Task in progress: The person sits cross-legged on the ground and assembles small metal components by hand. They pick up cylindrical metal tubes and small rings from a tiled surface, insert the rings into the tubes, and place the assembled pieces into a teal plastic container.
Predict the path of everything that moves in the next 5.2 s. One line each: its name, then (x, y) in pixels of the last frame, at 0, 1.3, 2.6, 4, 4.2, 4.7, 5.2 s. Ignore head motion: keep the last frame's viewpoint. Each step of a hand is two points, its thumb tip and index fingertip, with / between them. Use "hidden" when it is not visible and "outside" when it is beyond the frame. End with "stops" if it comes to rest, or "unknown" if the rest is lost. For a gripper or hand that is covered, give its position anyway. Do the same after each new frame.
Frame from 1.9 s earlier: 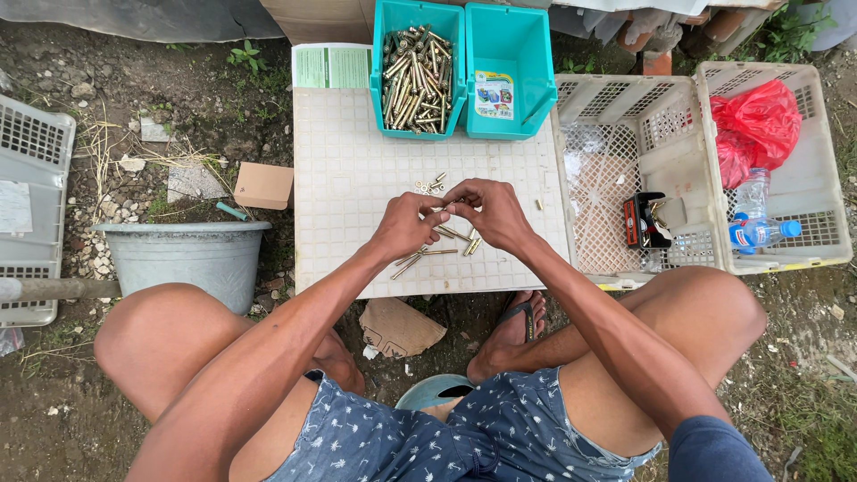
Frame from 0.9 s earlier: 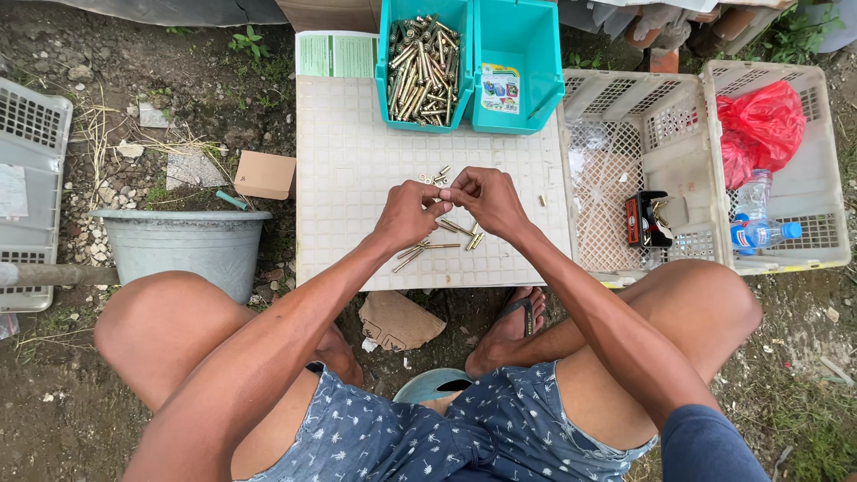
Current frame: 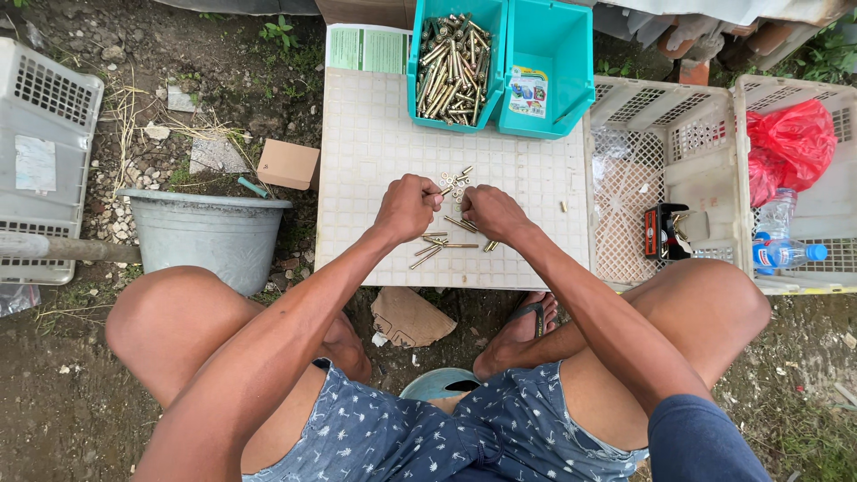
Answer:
brass anchor bolt: (441, 193) (438, 193) (441, 194) (453, 198) stops
left hand: (438, 198)/(441, 204) (435, 199)/(440, 198) (435, 197)/(441, 196) (447, 201)/(455, 199) (450, 200)/(457, 197) (440, 209)/(449, 213) (446, 212)/(447, 210)
right hand: (466, 216)/(469, 212) (461, 173)/(462, 179) (457, 199)/(454, 187) (458, 206)/(461, 188) (460, 199)/(460, 198) (464, 198)/(470, 200) (464, 197)/(476, 206)

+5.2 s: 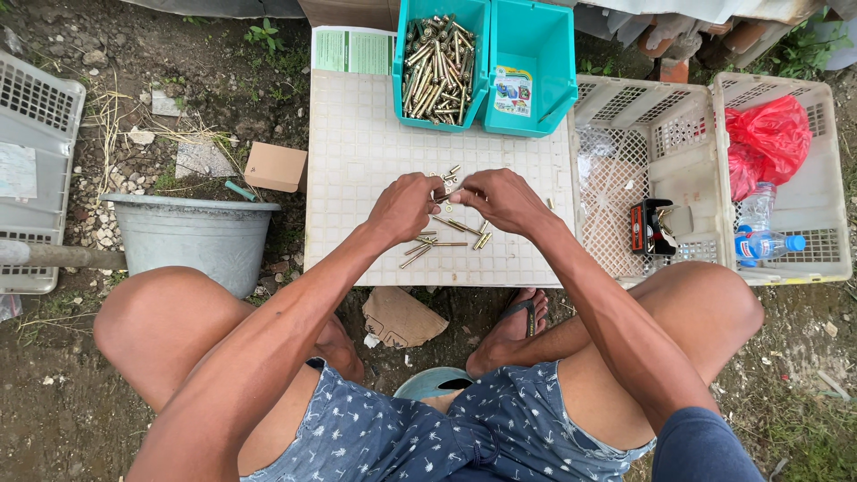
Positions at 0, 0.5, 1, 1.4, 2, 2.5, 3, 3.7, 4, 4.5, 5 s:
brass anchor bolt: (443, 197) (444, 198) (454, 197) (455, 198) (457, 193) (455, 192) (452, 187) (444, 219) (459, 168) hidden hidden
left hand: (435, 210)/(436, 208) (434, 207)/(435, 211) (440, 208)/(441, 212) (443, 207)/(440, 206) (448, 204)/(443, 199) (447, 203)/(443, 198) (441, 196)/(439, 190) (421, 209)/(422, 198) (405, 198)/(404, 190) (403, 213)/(404, 208) (399, 222)/(406, 220)
right hand: (451, 194)/(464, 203) (450, 196)/(453, 196) (458, 197)/(460, 193) (468, 189)/(474, 207) (469, 178)/(478, 203) (467, 185)/(474, 202) (466, 173)/(478, 199) (455, 219)/(459, 228) (466, 154)/(460, 166) (478, 198)/(478, 196) (493, 230)/(486, 220)

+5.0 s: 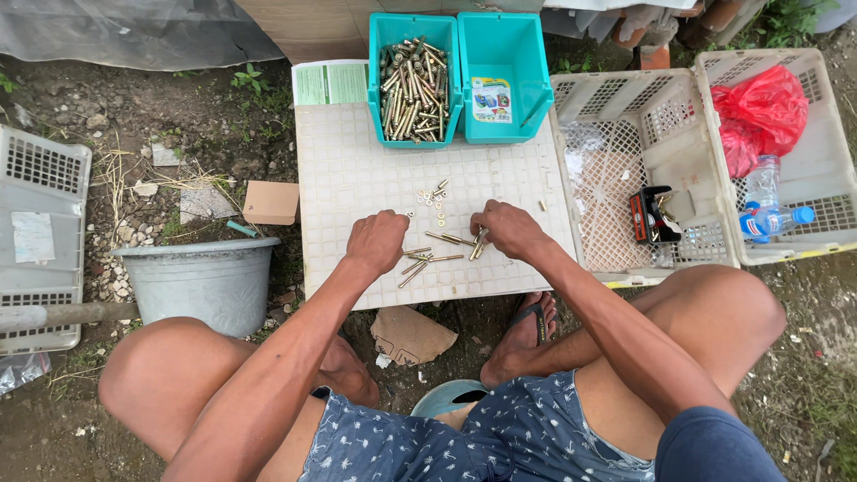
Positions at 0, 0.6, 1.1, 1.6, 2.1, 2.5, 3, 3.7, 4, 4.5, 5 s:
brass anchor bolt: hidden hidden (451, 239) (449, 229) (448, 215) (448, 213) (447, 223) (423, 217) stops
long brass tube: (458, 238) (458, 238) (458, 238) (458, 238) (458, 238) (458, 238) (458, 238) (458, 238) (464, 210) (461, 224) (452, 199)
short brass sleeve: (479, 234) (483, 238) (496, 210) (494, 215) (476, 204) (470, 206) (456, 219) hidden hidden hidden hidden
left hand: (390, 244)/(397, 241) (423, 247)/(430, 233) (423, 238)/(434, 229) (419, 241)/(430, 223) (419, 236)/(427, 218) (424, 228)/(428, 219) (458, 231)/(461, 215) (421, 229)/(427, 227) (420, 223)/(422, 225) (423, 222)/(423, 224) (429, 221)/(431, 221)
right hand: (485, 241)/(477, 231) (490, 240)/(486, 234) (491, 220)/(486, 208) (500, 214)/(494, 209) (483, 203)/(473, 194) (482, 203)/(470, 199) (462, 222)/(463, 212) (506, 186)/(494, 173) (474, 215)/(467, 207) (462, 221)/(460, 214) (467, 188)/(464, 184)

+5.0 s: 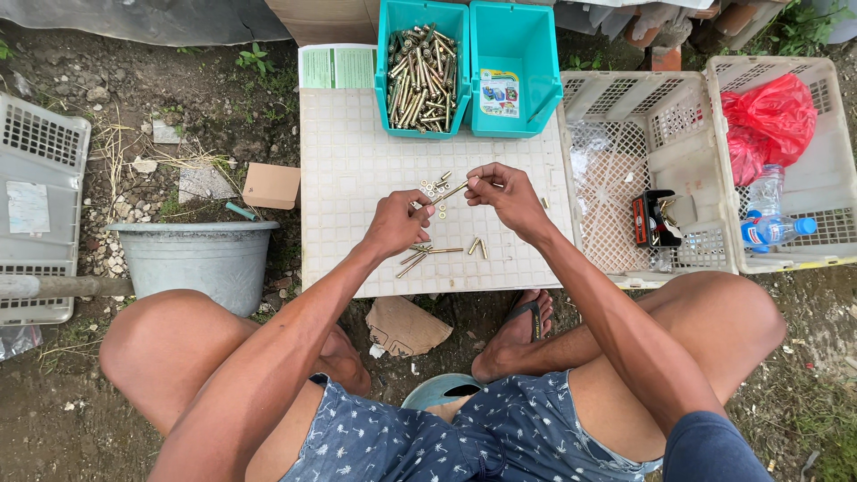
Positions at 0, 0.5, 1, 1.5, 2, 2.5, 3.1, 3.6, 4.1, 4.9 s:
brass anchor bolt: (427, 205) (437, 205) (436, 211) (423, 204) (415, 219) (414, 216) (418, 214) (417, 215) (422, 199) (431, 203)
long brass tube: (455, 190) (469, 182) (472, 196) (470, 205) hidden hidden (512, 192) stops
left hand: (430, 211)/(432, 212) (439, 210)/(443, 210) (441, 217)/(444, 210) (416, 210)/(418, 203) (411, 226)/(414, 220) (405, 223)/(413, 227) (408, 223)/(414, 216) (408, 222)/(413, 215) (418, 207)/(418, 200) (427, 210)/(429, 202)
right hand: (470, 180)/(467, 176) (457, 191)/(455, 187) (444, 210)/(443, 207) (478, 220)/(489, 219) (451, 189)/(448, 176) (446, 193)/(441, 184) (444, 194)/(440, 190) stops

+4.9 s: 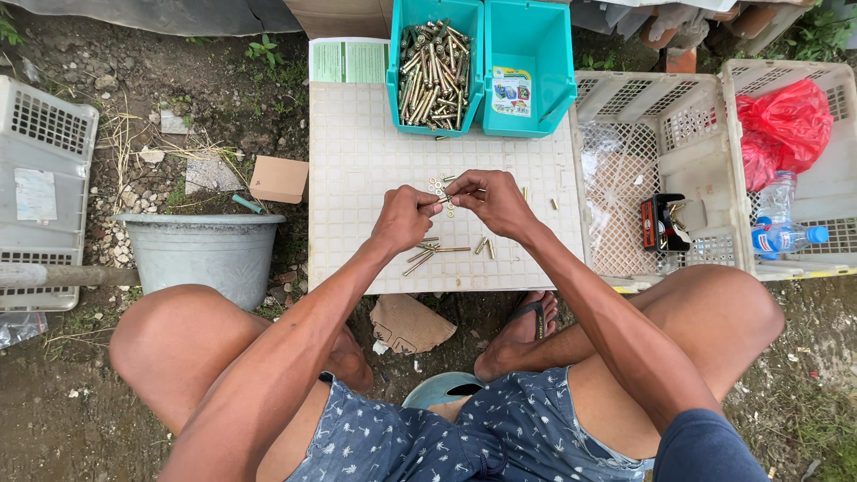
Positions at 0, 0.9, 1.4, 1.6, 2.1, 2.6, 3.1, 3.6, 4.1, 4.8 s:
left hand: (436, 208)/(438, 201) (437, 212)/(442, 204) (432, 221)/(440, 220) (429, 219)/(439, 220) (432, 221)/(441, 219) (432, 226)/(444, 220) (436, 222)/(443, 223) (437, 222)/(440, 223) (432, 220)/(431, 227) (425, 214)/(429, 216)
right hand: (454, 198)/(447, 189) (449, 200)/(443, 183) (451, 202)/(447, 194) (454, 203)/(447, 200) (453, 200)/(452, 208) (451, 209)/(451, 204) (453, 203)/(462, 212) (452, 207)/(458, 208) (454, 208)/(468, 214) (456, 201)/(466, 220)

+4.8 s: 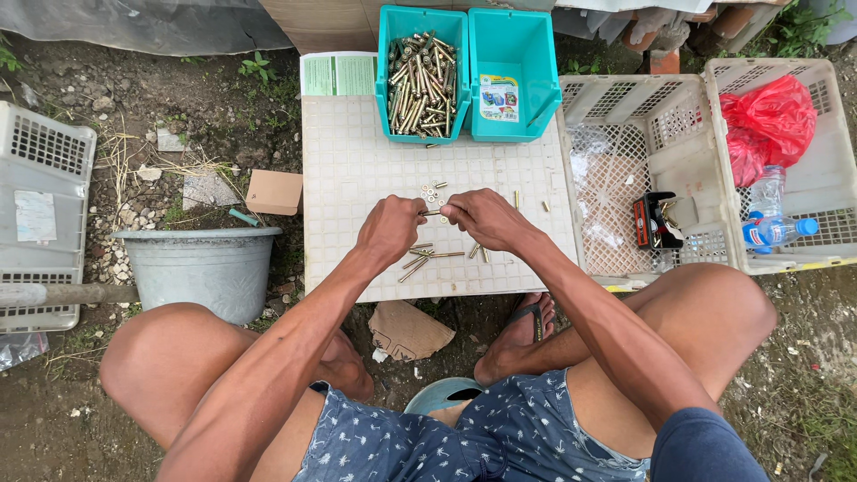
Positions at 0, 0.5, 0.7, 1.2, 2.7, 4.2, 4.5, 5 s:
bunch of loose brass bolts: (420, 258) (420, 258) (420, 258) (420, 258) (420, 258) (438, 254) (423, 258) (441, 252)
pile of small metal rings: (431, 194) (431, 194) (431, 194) (431, 194) (427, 192) hidden (440, 228) (448, 237)
left hand: (417, 221)/(421, 223) (415, 220)/(419, 219) (412, 232)/(416, 224) (389, 226)/(389, 223) (380, 240)/(385, 245) (433, 254)/(443, 230) (419, 232)/(414, 206) (426, 250)/(442, 238)
right hand: (447, 206)/(457, 225) (441, 207)/(450, 236) (440, 224)/(442, 229) (458, 134)/(454, 131) (440, 180)/(422, 182) (464, 234)/(440, 229) (470, 229)/(438, 208) (478, 224)/(458, 221)

